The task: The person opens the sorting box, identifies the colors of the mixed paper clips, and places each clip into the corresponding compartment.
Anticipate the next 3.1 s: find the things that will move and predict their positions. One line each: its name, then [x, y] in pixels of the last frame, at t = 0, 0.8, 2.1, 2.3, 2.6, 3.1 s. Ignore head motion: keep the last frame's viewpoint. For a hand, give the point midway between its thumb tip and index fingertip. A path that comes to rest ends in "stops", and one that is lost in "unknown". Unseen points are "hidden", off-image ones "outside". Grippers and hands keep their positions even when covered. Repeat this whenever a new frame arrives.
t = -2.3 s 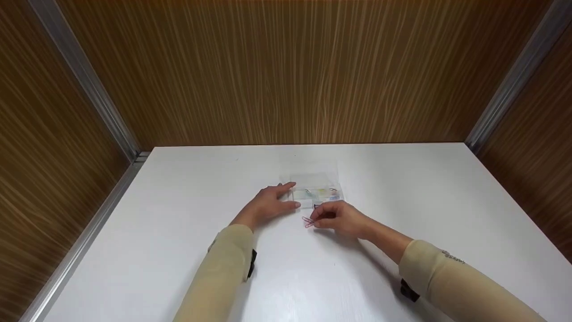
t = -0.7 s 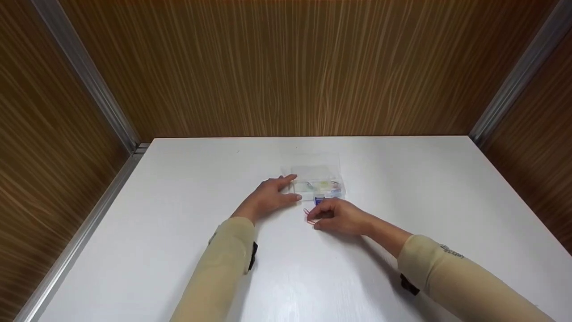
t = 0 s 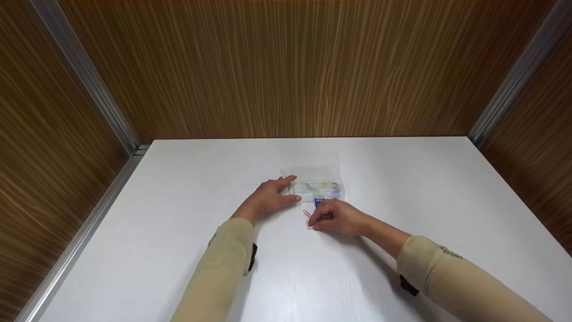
pink paper clip: [311, 227] [311, 228] [312, 227] [312, 225] [313, 220] [316, 206]
right hand: [316, 225] [317, 225] [318, 224] [318, 221] [320, 216] [322, 203]

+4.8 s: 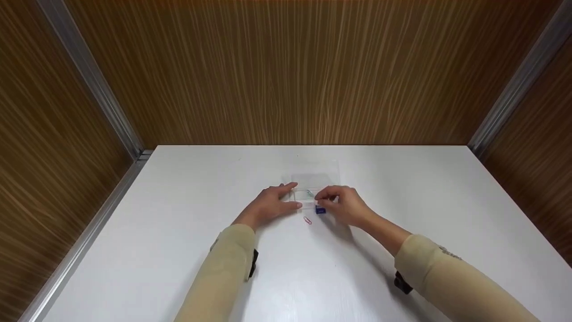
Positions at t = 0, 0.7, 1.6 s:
right hand: [323, 200] [317, 221] [315, 227]

